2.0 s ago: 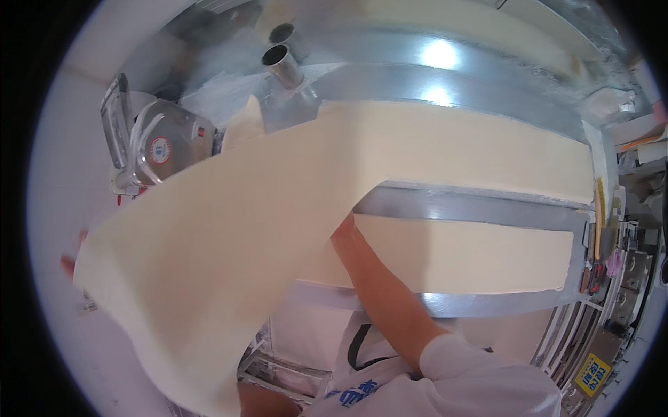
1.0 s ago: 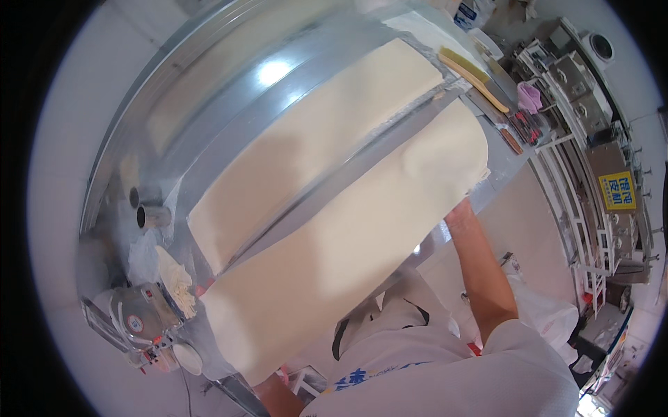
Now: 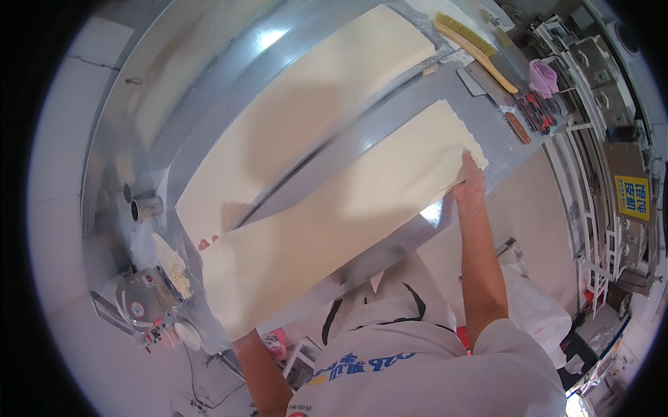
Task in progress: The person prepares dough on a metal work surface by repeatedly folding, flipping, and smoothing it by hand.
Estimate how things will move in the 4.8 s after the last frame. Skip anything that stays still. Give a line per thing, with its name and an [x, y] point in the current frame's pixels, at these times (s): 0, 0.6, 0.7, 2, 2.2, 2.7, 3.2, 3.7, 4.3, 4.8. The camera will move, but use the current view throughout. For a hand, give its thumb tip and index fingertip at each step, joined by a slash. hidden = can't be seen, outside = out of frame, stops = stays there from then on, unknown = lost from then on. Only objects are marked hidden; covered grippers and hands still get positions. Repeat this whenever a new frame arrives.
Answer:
long pale dough sheet: [344, 214] [344, 221] [345, 221] [354, 224] [350, 228] [334, 229] [343, 203] [336, 208] [330, 205] [367, 230]
left hand: [214, 273]/[209, 244] [198, 281]/[202, 249] [201, 282]/[204, 250] [226, 274]/[218, 259] [225, 277]/[219, 263] [233, 285]/[227, 272] [239, 284]/[235, 272] [243, 313]/[244, 303] [252, 315]/[259, 316] [254, 286]/[236, 283]
right hand: [467, 153]/[464, 149] [466, 147]/[468, 144] [466, 146]/[468, 143] [423, 138]/[430, 112] [387, 173]/[385, 144] [253, 238]/[251, 225] [213, 292]/[223, 291] [219, 290]/[223, 284] [216, 282]/[214, 279] [243, 275]/[232, 270]

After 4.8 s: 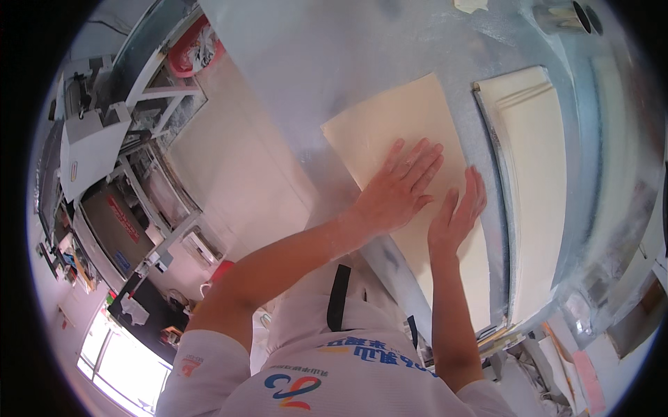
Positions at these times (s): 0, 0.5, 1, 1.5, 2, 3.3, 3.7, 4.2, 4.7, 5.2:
long pale dough sheet: [538, 188] [538, 188] [538, 188] [538, 188] [538, 188] [513, 226] [513, 226] [513, 227] [511, 227] [515, 233]
left hand: [428, 194]/[437, 155] [421, 193]/[435, 148] [416, 177]/[438, 144] [455, 237]/[466, 211] [509, 316]/[514, 316] [520, 319]/[521, 317] [517, 321]/[519, 316] [518, 320]/[519, 315] [531, 308]/[531, 306] [521, 310]/[521, 309]
right hand: [454, 190]/[467, 170] [422, 231]/[446, 211] [435, 244]/[462, 229] [462, 305]/[478, 297] [508, 323]/[518, 320] [517, 320]/[520, 319] [518, 320]/[520, 319] [518, 320]/[520, 319] [514, 324]/[515, 322] [534, 309]/[532, 305]

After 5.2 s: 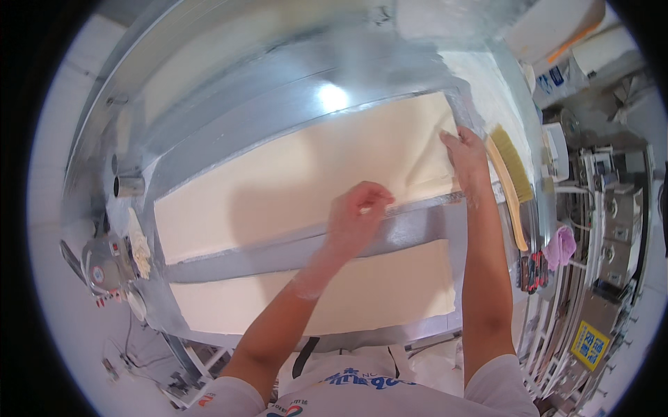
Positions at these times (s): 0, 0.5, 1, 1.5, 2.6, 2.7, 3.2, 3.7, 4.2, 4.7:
long pale dough sheet: [313, 175] [240, 195] [179, 268] [188, 327] [307, 271] [309, 269] [318, 271] [319, 270] [319, 269] [314, 273]
left hand: [380, 201]/[385, 196] [210, 181]/[214, 166] [87, 299]/[87, 291] [109, 359]/[106, 354] [163, 298]/[165, 277] [163, 300]/[166, 276] [182, 305]/[182, 287] [182, 312]/[184, 287] [183, 306]/[187, 283] [197, 307]/[194, 289]
right hand: [441, 130]/[440, 130] [167, 289]/[162, 268] [182, 278]/[176, 270] [154, 306]/[146, 287] [433, 294]/[434, 282] [436, 291]/[437, 278] [441, 291]/[445, 279] [448, 286]/[452, 278] [453, 285]/[457, 286] [343, 293]/[348, 271]

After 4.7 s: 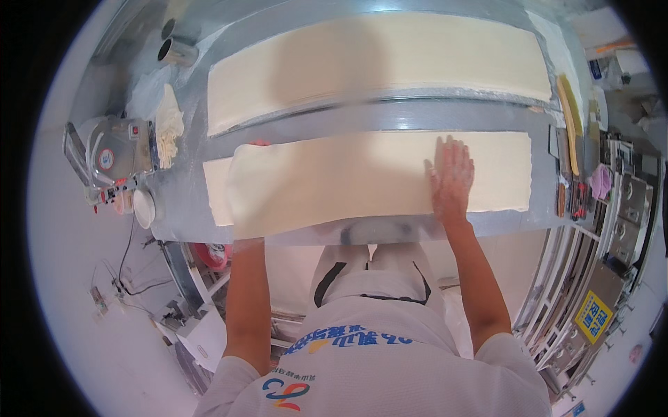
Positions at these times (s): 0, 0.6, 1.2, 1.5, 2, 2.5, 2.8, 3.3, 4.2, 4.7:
long pale dough sheet: [371, 175] [370, 169] [365, 161] [364, 160] [380, 192] stops
left hand: [264, 165]/[262, 145] [268, 173]/[266, 155] [232, 210]/[230, 198] [234, 216]/[237, 214] [274, 172]/[250, 156] [265, 181]/[236, 173] [231, 201]/[211, 202] [506, 96]/[511, 90] [512, 71]/[514, 69] [514, 73]/[517, 71]
right hand: [440, 170]/[454, 144] [260, 138]/[277, 134] [213, 175]/[215, 171] [213, 172]/[215, 168] [234, 132]/[234, 127] [344, 183]/[335, 159] [462, 189]/[471, 165] [551, 105]/[553, 88] [542, 98]/[544, 96] [539, 99]/[542, 97]

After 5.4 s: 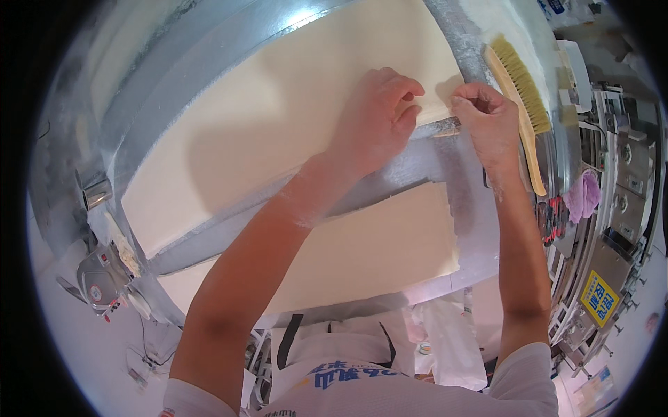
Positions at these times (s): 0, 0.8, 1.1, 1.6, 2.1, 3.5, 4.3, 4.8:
long pale dough sheet: [282, 109] [282, 109] [282, 109] [274, 108] [276, 109] [279, 121] [218, 165] [185, 284]
left hand: [412, 106]/[416, 94] [433, 110]/[431, 90] [433, 105]/[428, 90] [435, 77]/[427, 74] [443, 103]/[447, 94] [406, 121]/[419, 116] [165, 226]/[165, 210] [142, 339]/[138, 332]
right hand: [455, 100]/[451, 99] [515, 296]/[513, 295] [520, 292]/[519, 294] [480, 108]/[473, 90] [473, 106]/[465, 87] [432, 46]/[434, 59] [214, 284]/[212, 288] [142, 240]/[136, 234]

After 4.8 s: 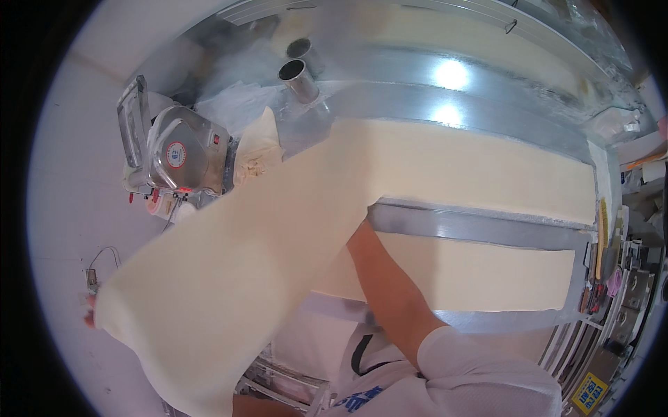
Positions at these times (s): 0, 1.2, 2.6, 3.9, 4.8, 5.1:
long pale dough sheet: [250, 250] [515, 284] [492, 280] [428, 276] [354, 283] [365, 275]
left hand: [194, 265]/[191, 252] [403, 238]/[434, 217] [378, 249]/[376, 226] [356, 255]/[356, 239] [314, 279]/[312, 269] [316, 279]/[314, 279]
right hand: [355, 172]/[344, 160] [559, 300]/[557, 289] [556, 290]/[555, 286] [542, 257]/[546, 243] [312, 229]/[310, 225] [308, 223]/[308, 215]

